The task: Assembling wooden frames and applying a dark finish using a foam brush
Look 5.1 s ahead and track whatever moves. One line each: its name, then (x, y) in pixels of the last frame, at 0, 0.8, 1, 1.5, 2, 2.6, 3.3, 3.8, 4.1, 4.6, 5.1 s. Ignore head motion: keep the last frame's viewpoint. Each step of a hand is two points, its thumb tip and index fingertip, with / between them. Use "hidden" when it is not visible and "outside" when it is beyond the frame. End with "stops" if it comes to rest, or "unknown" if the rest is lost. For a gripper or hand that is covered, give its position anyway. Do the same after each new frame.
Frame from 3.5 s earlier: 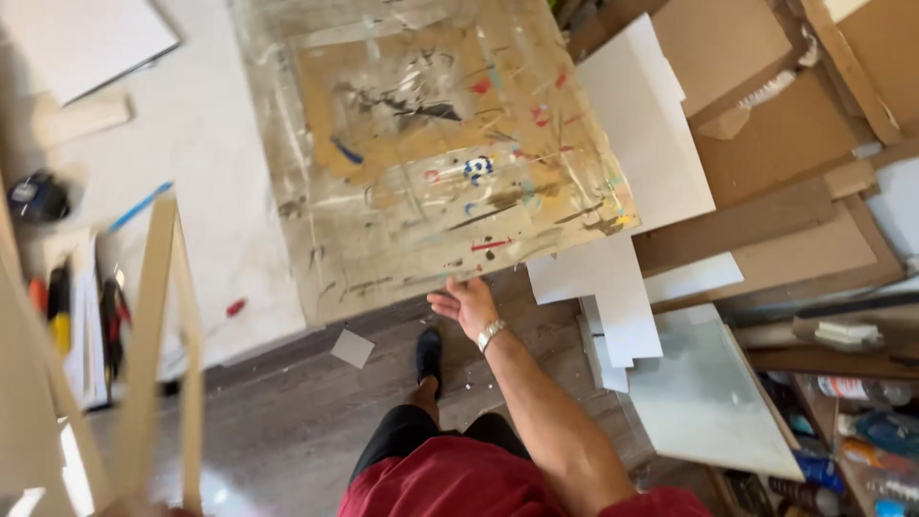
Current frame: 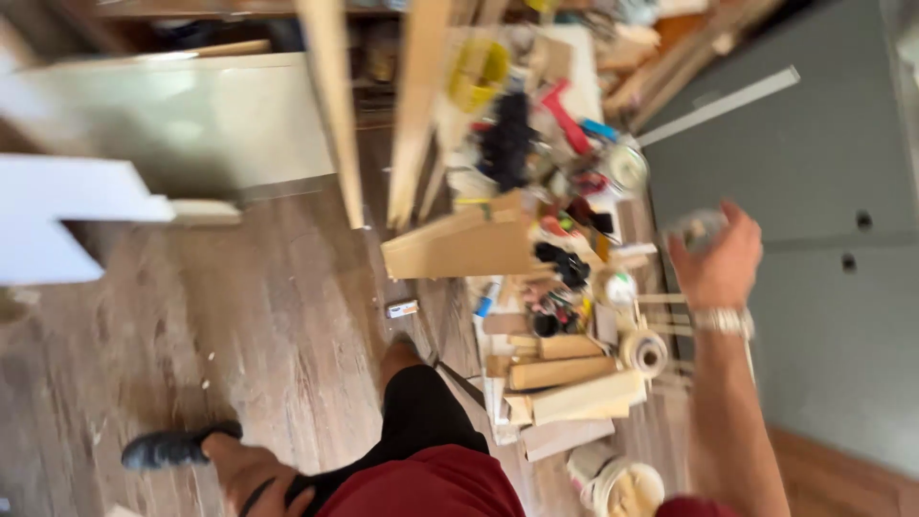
clear plastic cup: (695, 233) outside outside outside outside outside outside stops
left hand: (313, 486)/(298, 460) outside outside outside outside outside outside outside outside outside outside
right hand: (669, 240)/(713, 206) outside outside unknown

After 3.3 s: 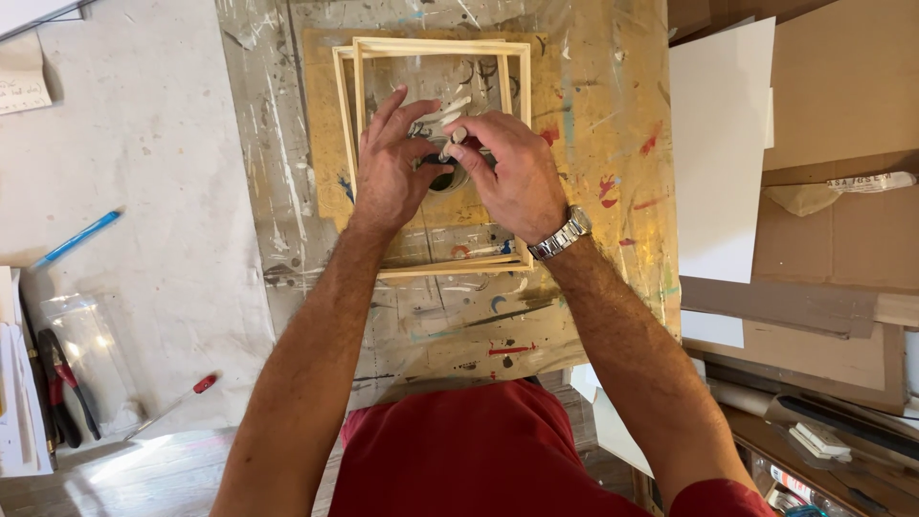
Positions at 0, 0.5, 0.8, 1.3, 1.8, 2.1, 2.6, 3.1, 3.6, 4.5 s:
black foam brush with wooden handle: (447, 149) (451, 153) (451, 151) (460, 150) (466, 151) (470, 153) (456, 157) (457, 156) (460, 154) (529, 143)
left hand: (446, 164)/(445, 153) (454, 168)/(448, 156) (453, 170)/(449, 150) (451, 173)/(440, 157) (450, 174)/(440, 152) (442, 168)/(434, 171) (463, 173)/(454, 159) (449, 173)/(442, 155) (458, 171)/(446, 149) (456, 177)/(446, 129)
right hand: (450, 143)/(449, 127) (455, 148)/(453, 132) (460, 147)/(455, 129) (472, 143)/(470, 125) (483, 141)/(479, 126) (495, 141)/(489, 127) (479, 149)/(474, 135) (486, 148)/(475, 132) (491, 144)/(479, 128) (591, 136)/(589, 124)

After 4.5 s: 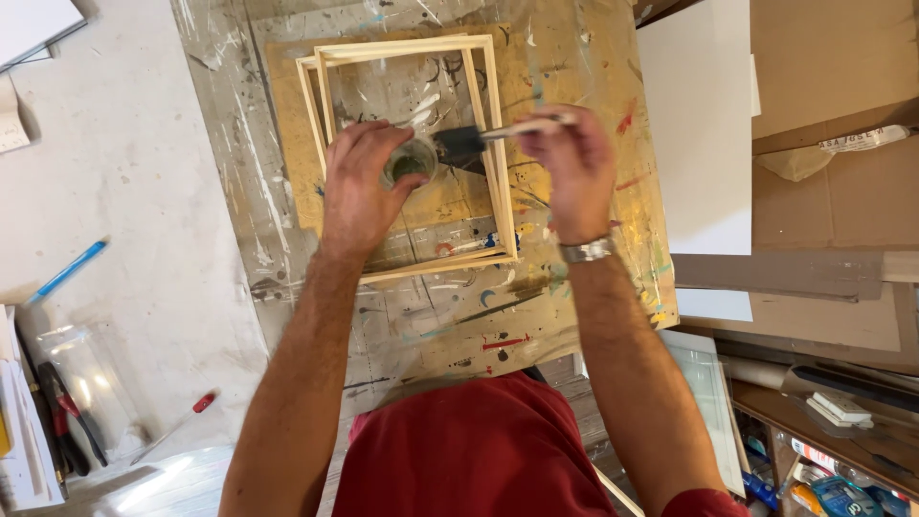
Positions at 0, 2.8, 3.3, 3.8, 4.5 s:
black foam brush with wooden handle: hidden outside outside outside (507, 428)
right hand: (549, 123)/(545, 111) outside outside outside outside

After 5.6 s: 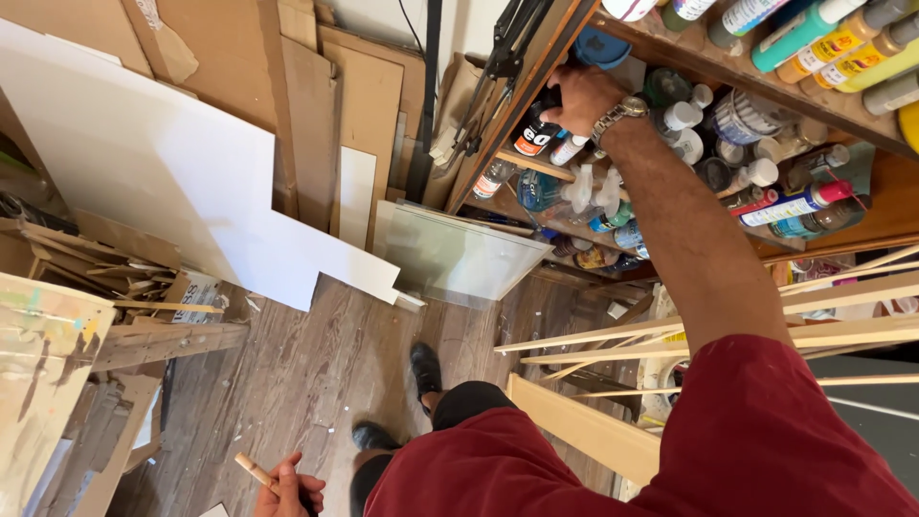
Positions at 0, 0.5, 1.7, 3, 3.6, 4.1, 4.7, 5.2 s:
black foam brush with wooden handle: (266, 478) outside outside outside outside outside stops
black bottle of dark finish: (541, 122) (488, 188) outside outside outside outside outside outside
left hand: (283, 466)/(299, 456) (275, 476)/(281, 453) outside outside outside outside outside outside
right hand: (540, 118)/(551, 88) (505, 205)/(516, 173) outside outside outside outside outside outside

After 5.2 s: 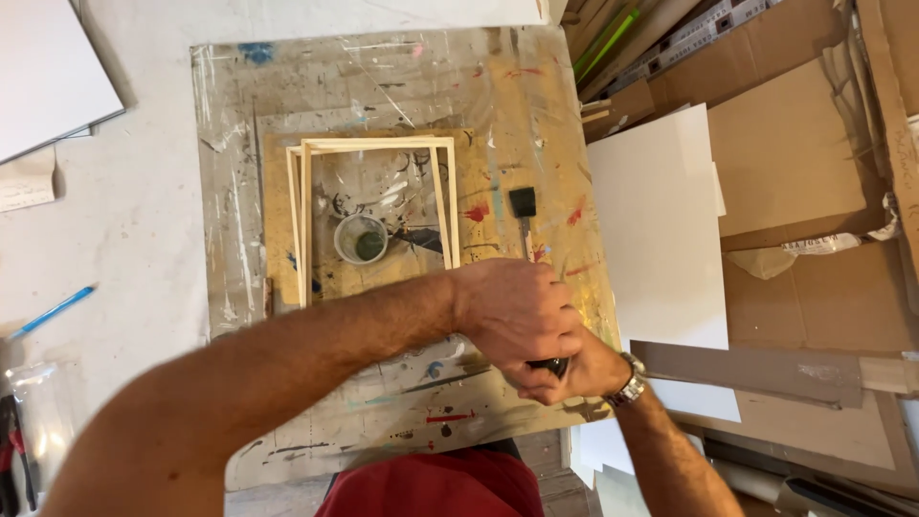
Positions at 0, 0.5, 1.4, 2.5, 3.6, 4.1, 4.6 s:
clear plastic cup: (362, 240) (362, 240) (362, 240) (362, 240) (343, 247) (114, 293) (84, 311)
black bottle of dark finish: (549, 365) (528, 289) (513, 300) (503, 301) (503, 291) (503, 304) (516, 320)
left hand: (551, 378)/(550, 337) (545, 289)/(500, 286) (521, 321)/(499, 286) (425, 297)/(408, 270) (373, 266)/(327, 228) (177, 289)/(84, 286) (132, 308)/(64, 307)
right hand: (515, 388)/(511, 363) (490, 309)/(519, 266) (481, 310)/(506, 275) (473, 316)/(516, 270) (474, 309)/(515, 261) (474, 326)/(516, 271) (486, 341)/(529, 292)

